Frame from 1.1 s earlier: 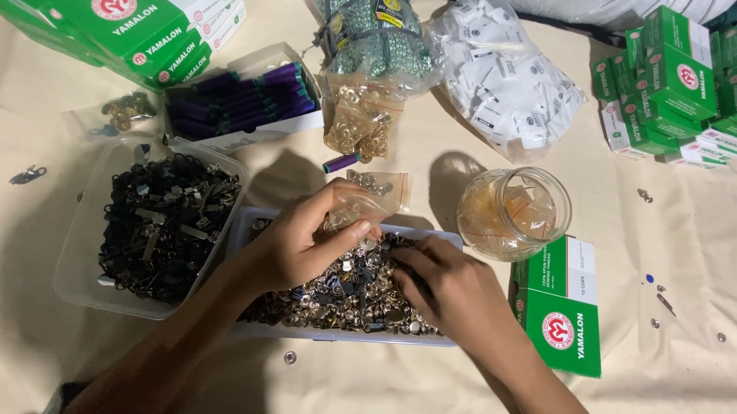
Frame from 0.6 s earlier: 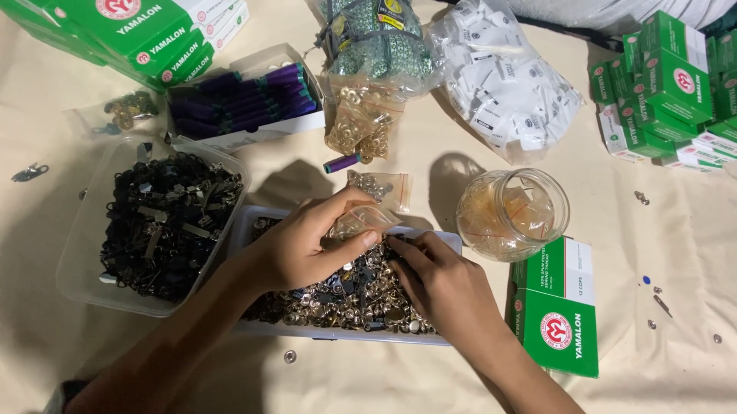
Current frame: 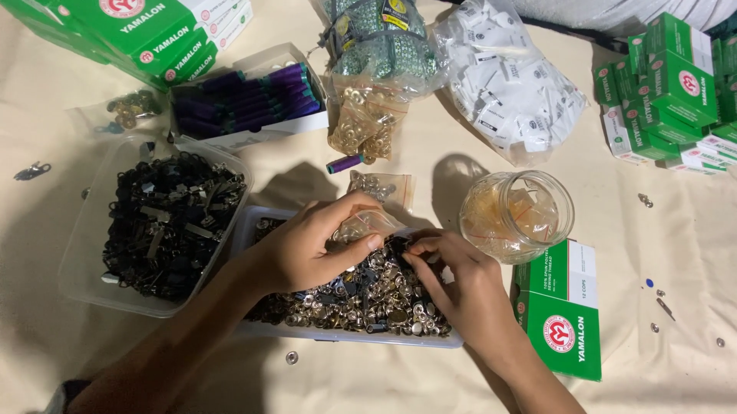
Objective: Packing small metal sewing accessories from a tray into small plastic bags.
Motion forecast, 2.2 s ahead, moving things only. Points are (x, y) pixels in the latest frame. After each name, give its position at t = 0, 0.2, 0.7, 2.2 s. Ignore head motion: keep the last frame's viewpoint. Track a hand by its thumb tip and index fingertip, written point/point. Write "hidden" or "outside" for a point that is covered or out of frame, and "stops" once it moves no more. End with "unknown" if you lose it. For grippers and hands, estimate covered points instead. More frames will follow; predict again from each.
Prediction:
small clear zip bag with metal pieces: (365, 227) (366, 228) (365, 228) (361, 245)
left hand: (377, 241)/(380, 218) (376, 241)/(380, 221) (377, 243)/(381, 223) (382, 263)/(379, 253)
right hand: (410, 262)/(413, 252) (407, 261)/(407, 252) (402, 266)/(400, 251) (393, 264)/(386, 251)

